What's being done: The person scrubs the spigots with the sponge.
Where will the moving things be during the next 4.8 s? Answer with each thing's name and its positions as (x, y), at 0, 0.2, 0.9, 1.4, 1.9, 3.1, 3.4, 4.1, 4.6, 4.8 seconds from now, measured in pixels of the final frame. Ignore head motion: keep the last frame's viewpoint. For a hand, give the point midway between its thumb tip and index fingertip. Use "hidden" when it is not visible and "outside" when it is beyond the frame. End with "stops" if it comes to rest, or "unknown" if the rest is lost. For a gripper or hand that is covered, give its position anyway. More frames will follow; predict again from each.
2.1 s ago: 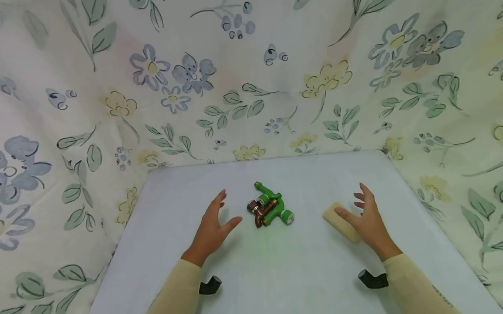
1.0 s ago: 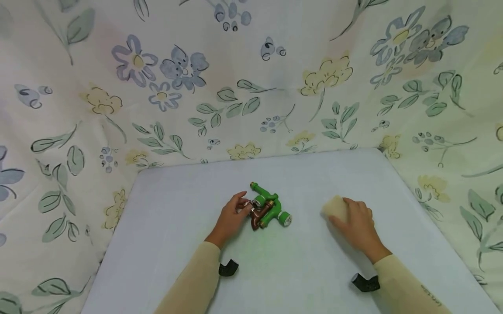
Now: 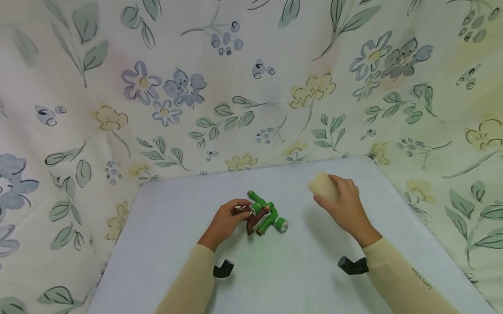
brown spigot: (251, 217) (258, 211) (263, 195) (257, 191) (265, 199) (257, 191) (257, 192) (265, 200) (272, 204) (271, 205)
pale yellow sponge: (323, 188) (320, 187) (283, 189) (275, 197) (282, 189) (275, 203) (274, 203) (282, 196) (289, 191) (285, 193)
left hand: (249, 209) (249, 206) (253, 190) (258, 193) (261, 196) (257, 192) (257, 193) (264, 198) stops
right hand: (323, 186) (319, 184) (282, 189) (273, 197) (281, 188) (272, 203) (272, 204) (278, 196) (286, 190) (283, 193)

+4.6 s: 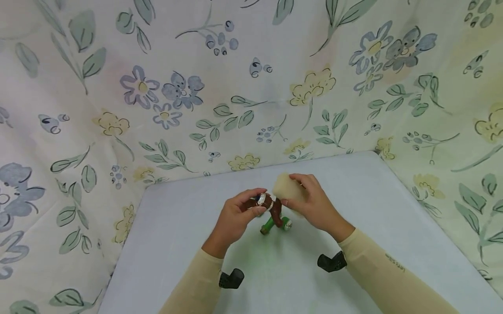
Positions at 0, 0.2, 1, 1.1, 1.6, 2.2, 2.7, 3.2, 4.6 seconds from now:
brown spigot: (271, 204) (270, 205) (257, 198) (257, 198) (265, 203) (270, 207) (261, 202) (258, 199) (270, 202)
pale yellow sponge: (288, 190) (285, 193) (274, 205) (274, 205) (282, 199) (288, 192) (279, 204) (279, 206) (289, 199)
left hand: (265, 201) (263, 200) (259, 198) (259, 199) (263, 201) (263, 203) (260, 202) (255, 200) (255, 199)
right hand: (286, 189) (283, 192) (272, 206) (272, 205) (279, 199) (286, 193) (276, 203) (277, 204) (285, 194)

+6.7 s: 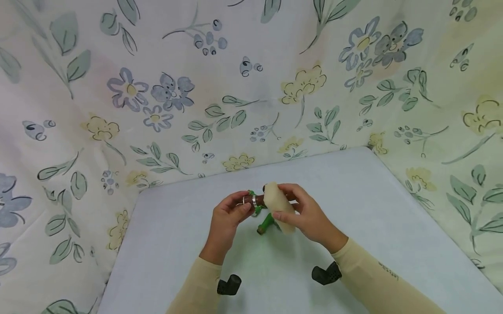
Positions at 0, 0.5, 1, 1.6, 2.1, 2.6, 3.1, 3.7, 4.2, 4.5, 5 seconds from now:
brown spigot: (259, 200) (263, 204) (266, 205) (267, 204) (264, 202) (261, 200) (263, 203) (266, 206) (269, 206) (267, 205) (266, 203)
pale yellow sponge: (278, 206) (281, 205) (289, 198) (284, 204) (282, 208) (281, 208) (282, 208) (285, 204) (288, 201) (285, 206) (285, 209)
right hand: (275, 201) (278, 200) (285, 194) (281, 198) (279, 202) (277, 204) (278, 202) (283, 198) (285, 196) (282, 200) (281, 203)

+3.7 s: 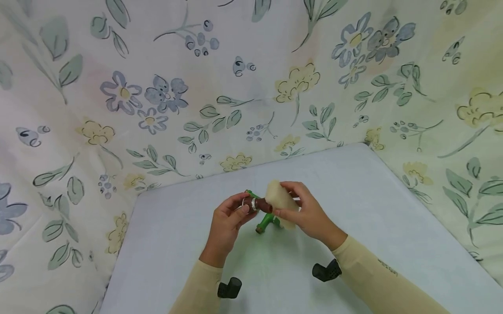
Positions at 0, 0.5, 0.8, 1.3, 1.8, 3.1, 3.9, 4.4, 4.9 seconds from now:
pale yellow sponge: (281, 202) (284, 200) (281, 204) (280, 208) (278, 206) (276, 202) (281, 200) (272, 208) (270, 210)
left hand: (248, 201) (250, 202) (249, 201) (248, 199) (254, 206) (262, 216) stops
right hand: (278, 197) (281, 195) (278, 199) (276, 201) (274, 199) (273, 195) (279, 194) (269, 203) (266, 206)

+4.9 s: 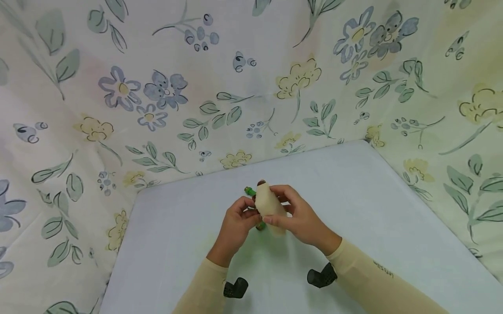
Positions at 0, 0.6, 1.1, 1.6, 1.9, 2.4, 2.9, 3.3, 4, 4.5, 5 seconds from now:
brown spigot: (255, 199) (263, 206) (265, 205) (263, 206) (259, 204) (253, 197) (258, 205) (263, 207) (260, 204) (253, 197) (250, 192)
pale yellow sponge: (270, 208) (277, 203) (280, 198) (277, 201) (274, 206) (268, 210) (273, 207) (278, 203) (275, 207) (269, 209) (269, 214)
left hand: (260, 213) (264, 216) (263, 219) (263, 217) (262, 217) (258, 215) (262, 217) (264, 219) (263, 217) (260, 212) (255, 205)
right hand: (266, 204) (273, 196) (278, 191) (275, 195) (271, 200) (264, 207) (269, 201) (276, 196) (272, 203) (266, 205) (265, 210)

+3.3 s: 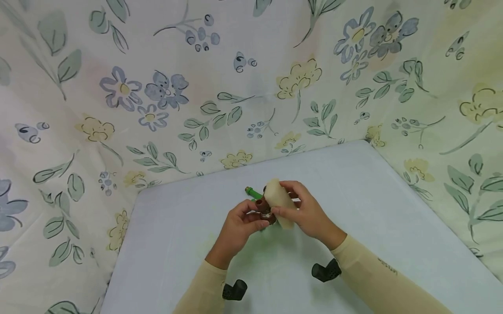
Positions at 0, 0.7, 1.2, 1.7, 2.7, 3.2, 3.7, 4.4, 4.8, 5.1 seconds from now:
brown spigot: (264, 207) (261, 204) (253, 197) (251, 191) (255, 196) stops
pale yellow sponge: (279, 202) (276, 207) (270, 209) (270, 213) (276, 214) (272, 217) (278, 215) (276, 217) (272, 219) (272, 220)
left hand: (265, 219) (264, 217) (261, 211) (255, 205) (259, 207) stops
right hand: (277, 196) (272, 202) (267, 205) (265, 210) (272, 207) (269, 212) (272, 206) (272, 210) (269, 213) (269, 214)

